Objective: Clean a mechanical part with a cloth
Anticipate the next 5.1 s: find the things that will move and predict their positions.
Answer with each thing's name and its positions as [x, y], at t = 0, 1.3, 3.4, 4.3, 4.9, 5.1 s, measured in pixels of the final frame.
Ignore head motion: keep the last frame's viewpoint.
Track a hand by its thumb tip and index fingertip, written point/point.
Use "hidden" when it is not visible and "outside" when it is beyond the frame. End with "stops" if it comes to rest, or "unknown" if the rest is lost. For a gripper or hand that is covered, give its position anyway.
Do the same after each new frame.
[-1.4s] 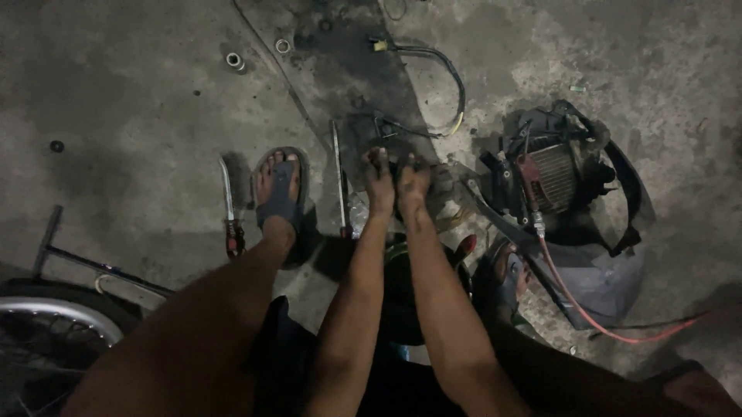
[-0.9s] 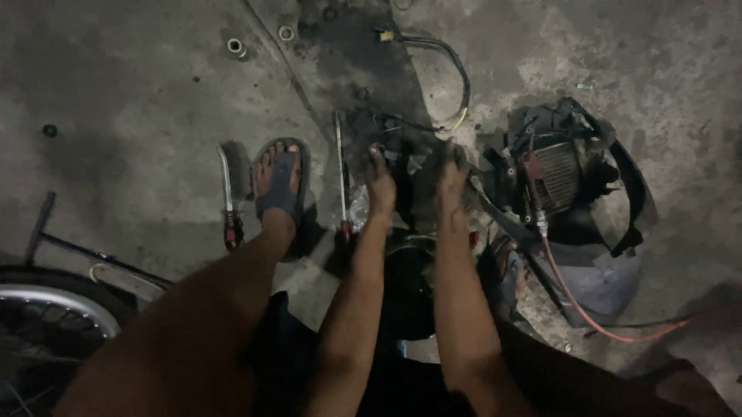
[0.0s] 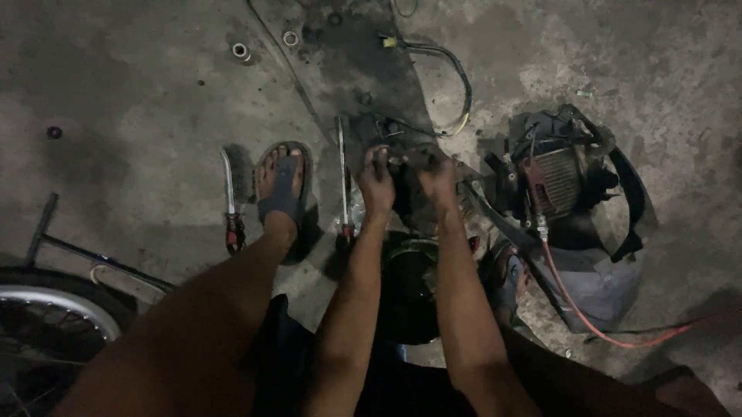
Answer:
dark greasy cloth: [419, 185] [415, 183] [403, 178] [424, 183] [425, 175] [424, 172]
left hand: [379, 151]/[384, 147] [388, 148]/[391, 147] [388, 160]/[385, 154] [386, 151]/[380, 148] [407, 162]/[394, 160] [408, 158]/[396, 157]
right hand: [419, 162]/[419, 163] [421, 165]/[421, 157] [391, 151]/[393, 155] [437, 156]/[436, 160] [439, 144]/[439, 142] [415, 151]/[414, 147]

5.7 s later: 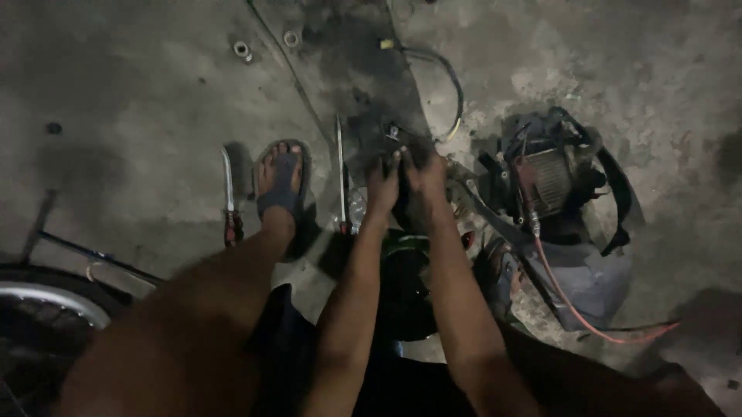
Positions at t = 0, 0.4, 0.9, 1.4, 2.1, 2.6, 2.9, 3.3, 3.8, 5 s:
round stator coil with wiring harness: [394, 171] [412, 123] [433, 91] [457, 120] [448, 120] [452, 113] [454, 111] [453, 109] [449, 105] [456, 87]
dark greasy cloth: [415, 180] [427, 120] [462, 116] [506, 85] [488, 93] [487, 94] [495, 90] [491, 92] [496, 103] [471, 127]
left hand: [398, 152]/[395, 152] [388, 111]/[380, 112] [437, 82]/[427, 78] [483, 134]/[465, 105] [493, 127]/[463, 110] [489, 129]/[461, 101] [487, 130]/[457, 94] [492, 119]/[455, 91] [469, 106]/[459, 97] [430, 72]/[446, 115]
right hand: [399, 144]/[413, 144] [420, 98]/[420, 87] [488, 65]/[488, 60] [497, 82]/[504, 78] [479, 86]/[496, 93] [479, 88]/[487, 92] [489, 73]/[499, 81] [498, 50]/[501, 62] [507, 59]/[505, 50] [483, 122]/[479, 111]

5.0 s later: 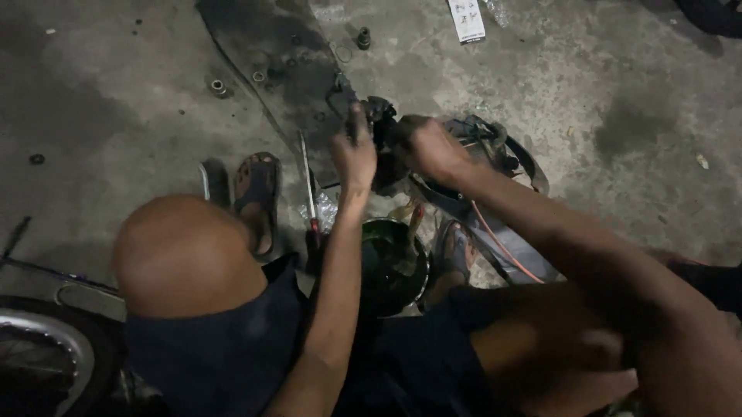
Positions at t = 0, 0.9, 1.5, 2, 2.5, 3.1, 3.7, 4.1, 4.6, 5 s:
round stator coil with wiring harness: [376, 122] [380, 142] [372, 135] [344, 148] [333, 156] [344, 171] [349, 180] [344, 186] stops
dark greasy cloth: [395, 151] [403, 114] [416, 113] [380, 171] [365, 181] [373, 210] [382, 205] [363, 196] [362, 206] [362, 204]
left hand: [355, 112]/[373, 143] [347, 118]/[340, 112] [330, 110]/[339, 122] [308, 121]/[326, 146] [303, 140]/[314, 150] [324, 157]/[324, 161] [335, 167]/[335, 180] [335, 171]/[327, 192] [338, 180]/[330, 183] [336, 177]/[331, 181]
right hand: [403, 145]/[398, 139] [390, 122]/[388, 119] [412, 89]/[419, 82] [387, 130]/[391, 136] [340, 150]/[359, 145] [372, 191]/[383, 187] [394, 200]/[389, 200] [340, 196]/[354, 191] [361, 211]/[364, 203] [361, 205]/[362, 204]

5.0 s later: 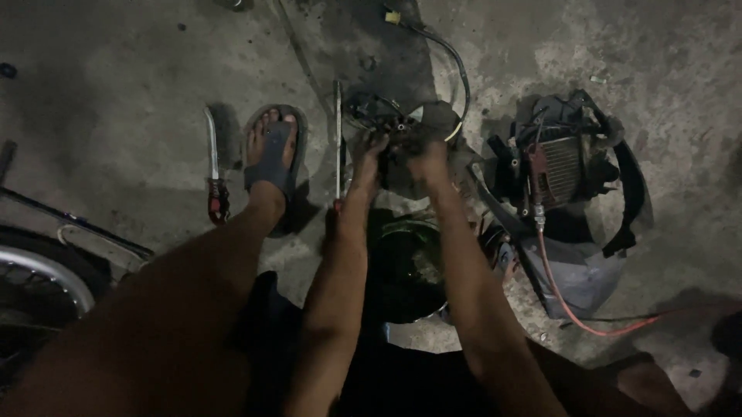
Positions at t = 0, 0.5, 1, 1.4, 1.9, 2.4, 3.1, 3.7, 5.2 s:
dark greasy cloth: [413, 153] [417, 154] [418, 141] [431, 155] [424, 147] [421, 148] [420, 153] [419, 153] [413, 151]
left hand: [391, 126]/[383, 123] [394, 122]/[385, 126] [385, 132]/[383, 135] [401, 132]/[388, 125] [397, 136]/[383, 133] [399, 136]/[383, 135] [391, 131]/[374, 129] [391, 146]/[385, 150] [391, 140]/[391, 144]
right hand: [412, 153]/[412, 152] [414, 158]/[415, 157] [397, 147]/[399, 151] [438, 152]/[436, 157] [420, 154]/[422, 163] [407, 153]/[419, 146] [427, 160]/[429, 166] [419, 158]/[416, 166] [406, 154]/[406, 159]

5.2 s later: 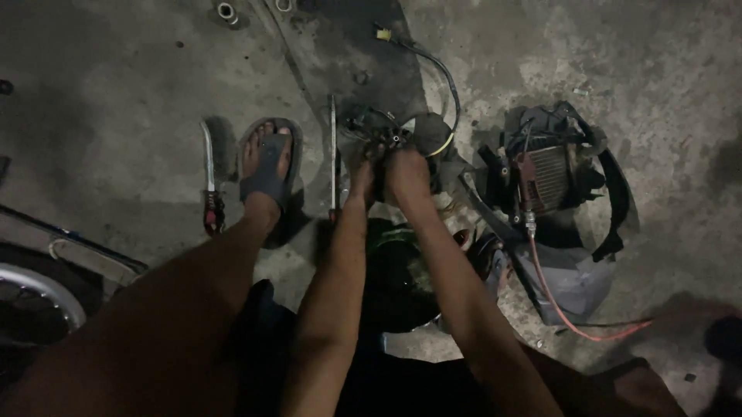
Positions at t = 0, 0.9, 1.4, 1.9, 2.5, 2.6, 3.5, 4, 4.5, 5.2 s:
round stator coil with wiring harness: [392, 147] [387, 148] [385, 147] [386, 150] [392, 148] [391, 150] [387, 144] [402, 98] [478, 64] [456, 92]
dark greasy cloth: [401, 160] [402, 146] [400, 158] [403, 152] [410, 154] [407, 155] [411, 172] [424, 146] [466, 139] [512, 135]
left hand: [380, 150]/[380, 153] [380, 143]/[374, 140] [375, 144]/[367, 144] [378, 145]/[370, 144] [381, 140]/[367, 139] [379, 141]/[368, 137] [387, 139]/[366, 137] [390, 87]/[393, 87] [427, 38]/[458, 40] [410, 54]/[467, 36]
right hand: [395, 163]/[395, 168] [403, 163]/[414, 163] [409, 157]/[408, 167] [412, 164]/[416, 164] [414, 157]/[414, 160] [414, 153]/[414, 155] [413, 173]/[418, 175] [434, 107]/[431, 109] [502, 62]/[492, 81] [515, 118]/[519, 93]

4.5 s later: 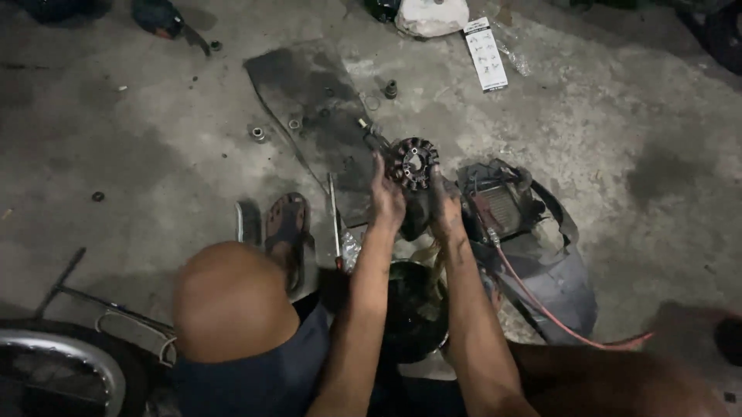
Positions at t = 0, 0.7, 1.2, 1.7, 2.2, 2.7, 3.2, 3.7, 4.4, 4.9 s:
round stator coil with wiring harness: [413, 162] [404, 181] [399, 183] [420, 178] [429, 188] [435, 194] [437, 195] [436, 201] [438, 200] [430, 198]
dark greasy cloth: [417, 211] [447, 204] [409, 195] [463, 193] [476, 177] [464, 186] [455, 190] [454, 191] [469, 187] [468, 183]
left hand: [376, 149]/[397, 150] [370, 161]/[404, 148] [361, 165]/[379, 167] [371, 164]/[424, 147] [390, 162]/[433, 153] [399, 165]/[444, 154] [414, 160]/[444, 168] [424, 164]/[433, 169] [450, 168]/[463, 188] [431, 171]/[431, 176]
right hand: [425, 159]/[429, 173] [445, 192]/[445, 177] [390, 187]/[393, 189] [475, 154]/[473, 151] [474, 155]/[476, 158] [456, 174]/[466, 178] [459, 165]/[460, 168] [453, 175]/[456, 168] [447, 178]/[454, 169] [446, 182]/[456, 168]

